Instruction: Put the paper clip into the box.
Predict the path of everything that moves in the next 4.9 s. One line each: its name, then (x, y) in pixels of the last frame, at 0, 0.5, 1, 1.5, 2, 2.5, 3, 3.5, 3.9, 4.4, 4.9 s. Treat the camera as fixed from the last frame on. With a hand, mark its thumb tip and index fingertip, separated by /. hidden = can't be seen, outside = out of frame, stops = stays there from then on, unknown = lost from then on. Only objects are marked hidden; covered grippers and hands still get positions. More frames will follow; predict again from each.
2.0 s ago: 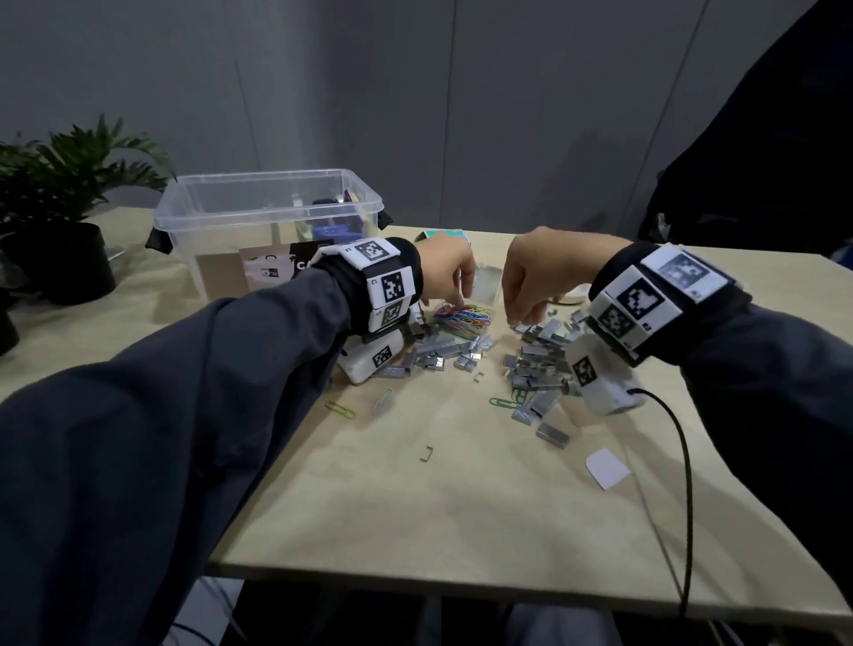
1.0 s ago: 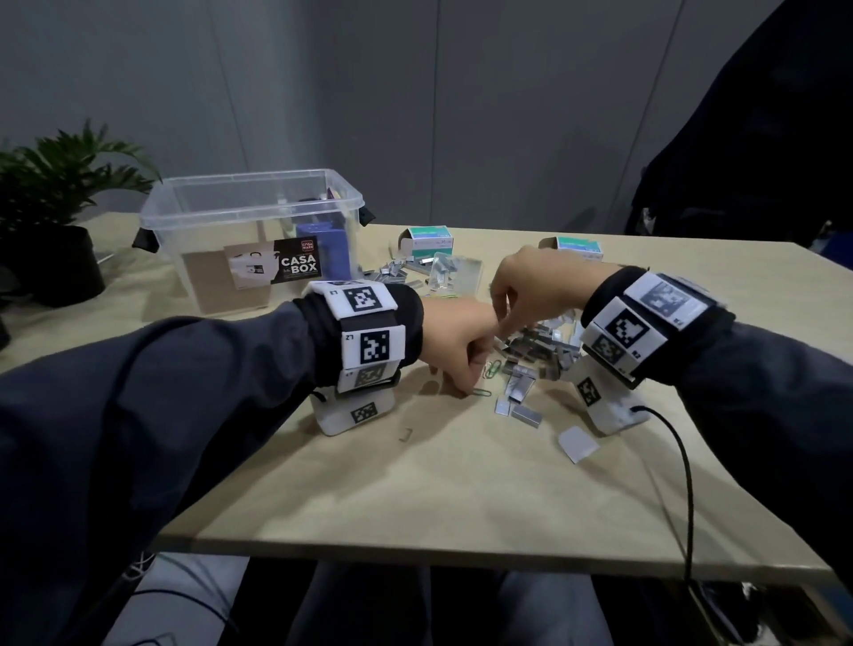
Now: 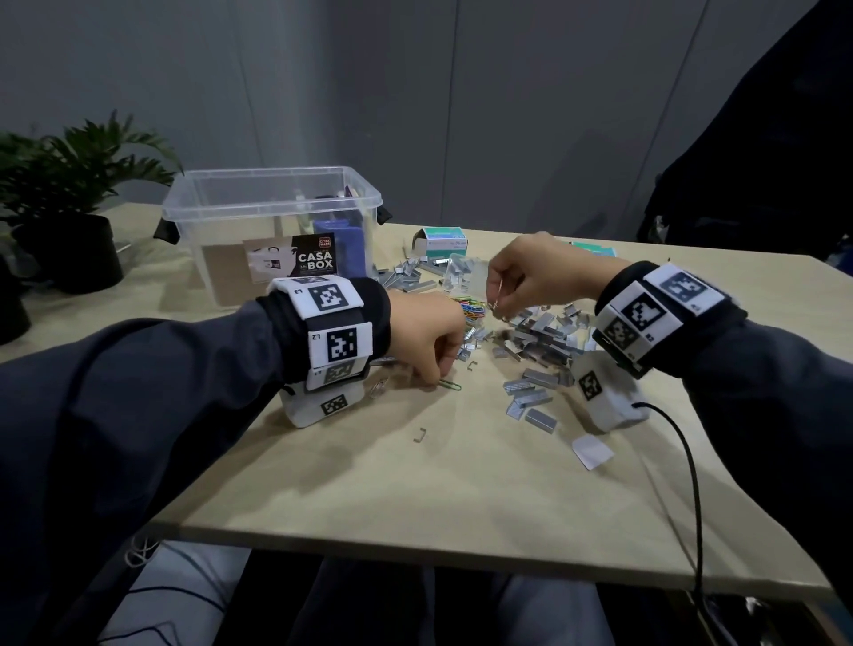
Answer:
yellow paper clip: (339, 393) (339, 393) (339, 393) (339, 393) (339, 393) (339, 393) (339, 393) (339, 393) (339, 393) (333, 394) (308, 400)
blue paper clip: hidden hidden hidden hidden hidden (325, 363) (337, 373) (349, 381) (341, 384) (340, 386) (311, 393)
left hand: (437, 377)/(443, 370) (434, 377)/(439, 368) (426, 369)/(426, 367) (395, 392)/(362, 378) (387, 379)/(386, 378) (281, 356)/(290, 336) (285, 363)/(280, 348) (276, 354)/(269, 346) (235, 346)/(232, 335) stops
right hand: (498, 312)/(495, 306) (467, 296)/(466, 291) (473, 289)/(480, 293) (448, 390)/(446, 381) (453, 381)/(452, 373) (335, 345)/(349, 333) (312, 365)/(328, 356) (339, 369)/(345, 361) (349, 387)/(354, 373) (345, 393)/(354, 376) (323, 395)/(317, 389)

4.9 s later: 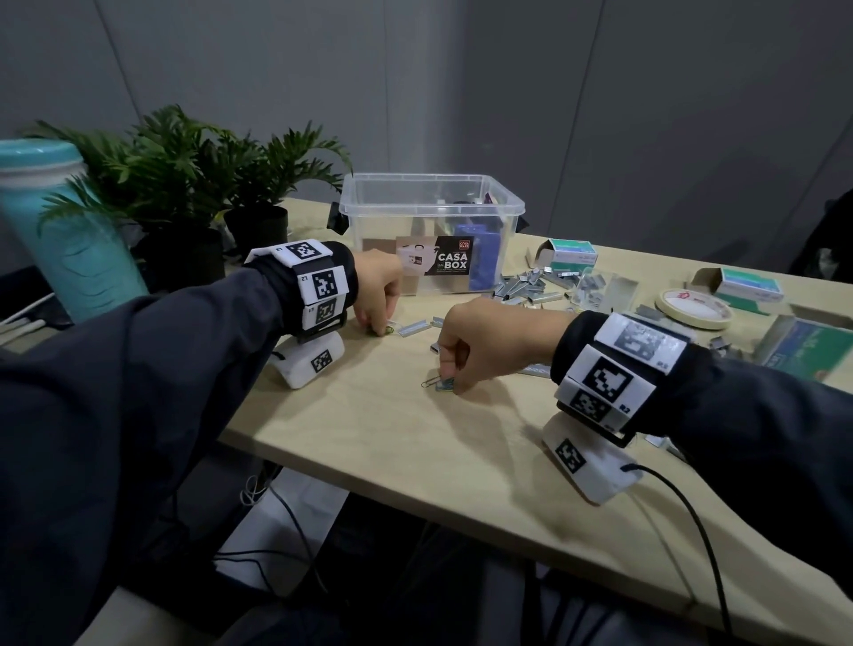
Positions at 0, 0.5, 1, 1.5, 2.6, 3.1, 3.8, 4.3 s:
yellow-green paper clip: (386, 328) (387, 330) (385, 334) (518, 262) hidden hidden hidden hidden
left hand: (379, 332)/(380, 322) (380, 330)/(382, 321) (384, 331)/(386, 324) (513, 268)/(511, 260) (588, 316)/(590, 304) (579, 300)/(582, 293) (530, 234)/(533, 231) (493, 199)/(498, 200)
right hand: (456, 386)/(451, 379) (438, 381)/(434, 373) (444, 371)/(445, 365) (607, 282)/(610, 279) (643, 274)/(657, 283) (660, 277)/(667, 286) (688, 265)/(673, 274) (536, 291)/(529, 301)

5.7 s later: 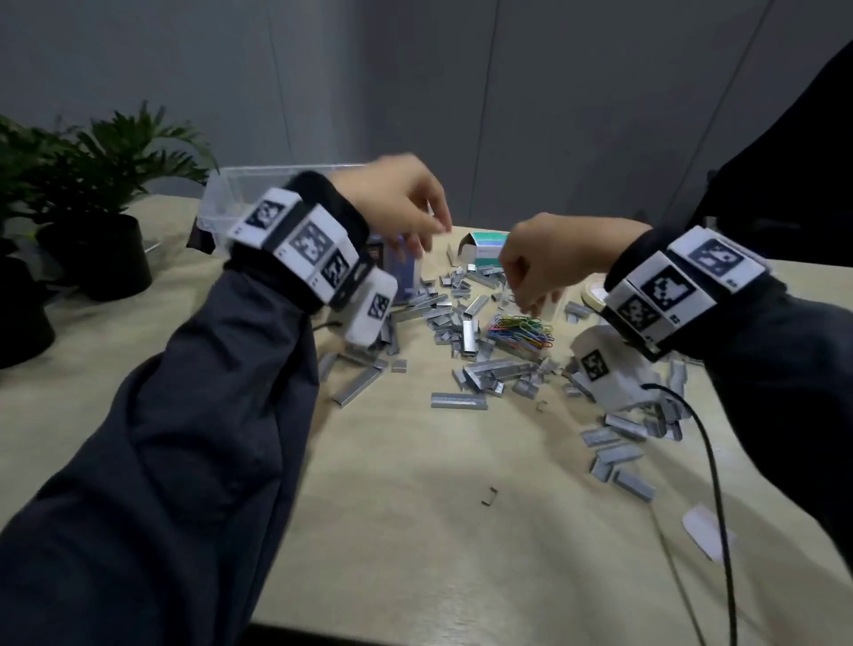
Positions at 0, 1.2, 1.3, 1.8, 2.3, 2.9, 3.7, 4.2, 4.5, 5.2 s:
left hand: (445, 233)/(448, 238) (465, 379)/(462, 366) (443, 378)/(451, 371) (496, 360)/(498, 361) (530, 347)/(518, 255) (524, 336)/(538, 255) (495, 348)/(521, 287) (506, 350)/(519, 286) (511, 351)/(512, 286) (521, 355)/(505, 294)
right hand: (523, 299)/(527, 299) (561, 357)/(521, 366) (574, 375)/(520, 372) (638, 354)/(623, 356) (652, 348)/(625, 362) (644, 308)/(621, 307) (566, 303)/(567, 310) (572, 339)/(570, 345) (573, 330)/(571, 336) (572, 309)/(572, 328)

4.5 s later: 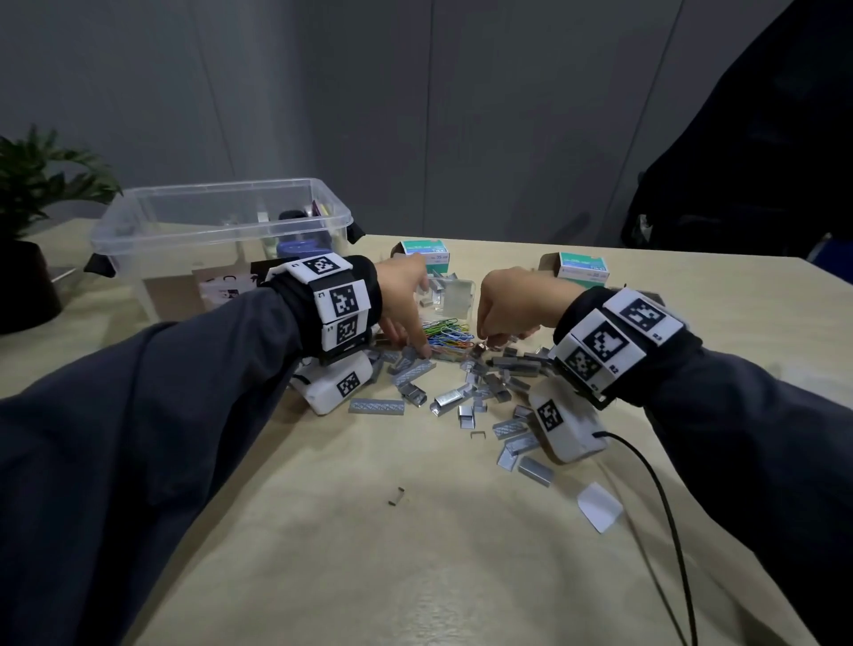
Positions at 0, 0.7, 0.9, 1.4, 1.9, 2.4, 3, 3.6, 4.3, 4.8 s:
small clear hinged plastic box: (449, 333) (451, 333) (447, 332) (448, 333) (447, 335) (448, 342) (454, 335) (465, 304) (435, 214) (416, 189)
left hand: (430, 354)/(431, 291) (435, 357)/(425, 299) (431, 353)/(421, 292) (426, 347)/(421, 311) (411, 330)/(430, 293) (413, 345)/(444, 335) (449, 358)/(438, 336) (466, 323)/(447, 320) (427, 215)/(439, 194) (405, 182)/(412, 172)
right hand: (489, 329)/(489, 335) (483, 309)/(482, 328) (478, 301)/(474, 321) (478, 300)/(474, 316) (505, 300)/(500, 287) (508, 337)/(458, 311) (495, 337)/(470, 336) (479, 308)/(455, 284) (460, 214)/(440, 193) (490, 181)/(471, 214)

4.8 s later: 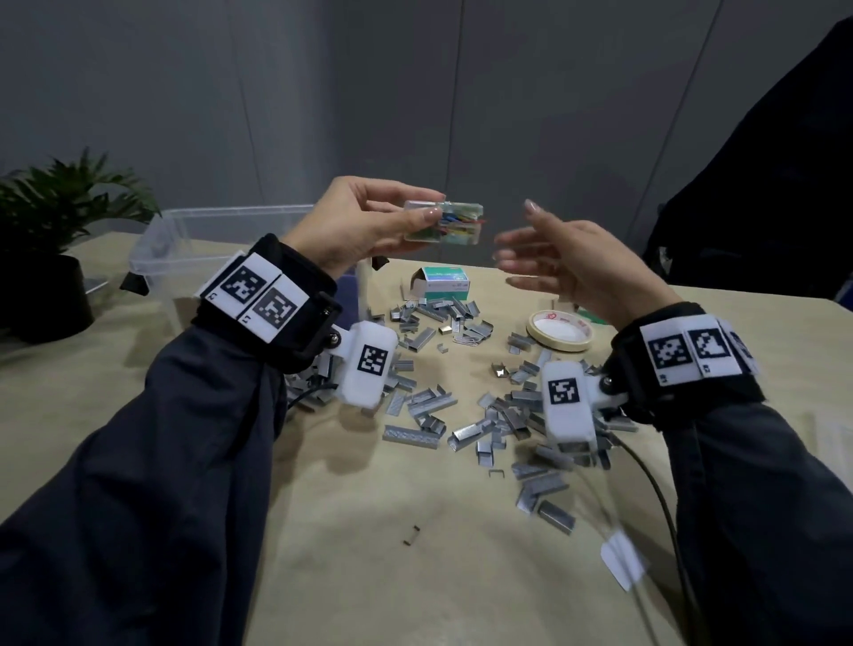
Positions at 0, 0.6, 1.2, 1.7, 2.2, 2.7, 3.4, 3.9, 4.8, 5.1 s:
small clear hinged plastic box: (445, 224) (414, 187) (430, 228) (429, 244) (447, 275) (467, 308) (474, 314) (465, 302) (458, 289) (455, 285)
white paper clip: hidden hidden (463, 360) (467, 364) (510, 291) (469, 276) (457, 300) hidden hidden hidden
left hand: (434, 217)/(441, 207) (397, 187)/(409, 189) (419, 221)/(426, 229) (426, 239)/(430, 242) (437, 240)/(452, 256) (454, 257)/(473, 278) (460, 256)/(476, 279) (446, 248)/(468, 271) (480, 284)/(459, 267) (474, 283)/(458, 266)
right hand: (517, 217)/(496, 248) (477, 346)/(471, 332) (468, 349)/(470, 337) (461, 360)/(471, 355) (512, 280)/(516, 282) (478, 284)/(476, 276) (467, 297)/(453, 295) (490, 293)/(493, 282) (504, 273)/(483, 260) (517, 259)/(488, 256)

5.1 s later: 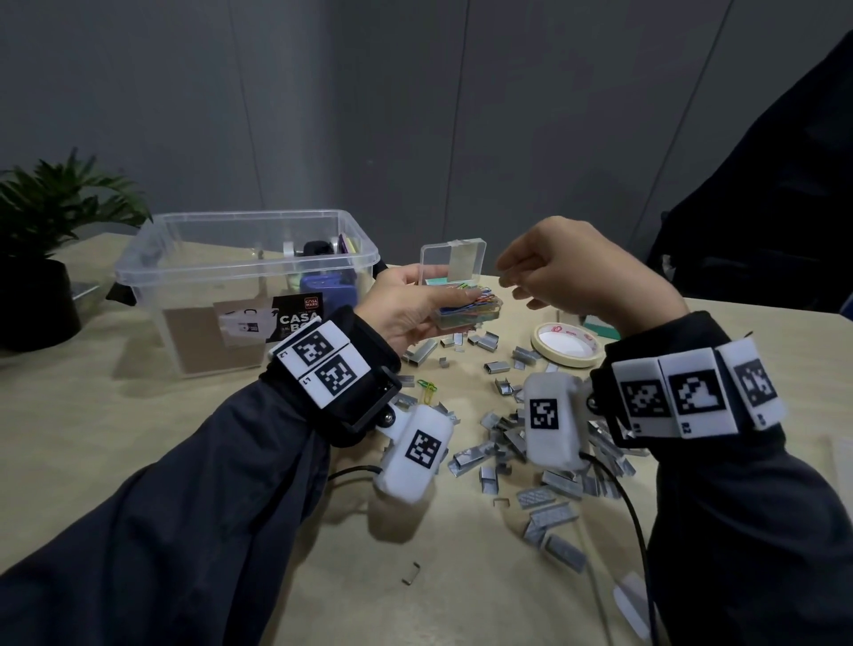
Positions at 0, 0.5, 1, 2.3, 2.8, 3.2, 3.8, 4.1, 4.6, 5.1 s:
small clear hinged plastic box: (460, 300) (464, 296) (464, 275) (465, 293) (475, 309) (482, 310) (470, 323) (470, 322) (471, 326) (461, 296)
left hand: (479, 298)/(463, 280) (444, 250)/(461, 275) (453, 255)/(460, 265) (448, 257)/(461, 285) (459, 264)/(467, 298) (452, 265)/(457, 304) (414, 258)/(464, 257) (467, 275)/(476, 231) (496, 299)/(476, 252) (464, 334)/(463, 234)
right hand: (525, 273)/(495, 269) (527, 266)/(485, 262) (520, 265)/(505, 265) (478, 306)/(471, 264) (495, 277)/(485, 294) (500, 282)/(491, 299) (489, 290)/(479, 305) (488, 287)/(478, 300) (488, 290)/(478, 304) (483, 270)/(474, 285)

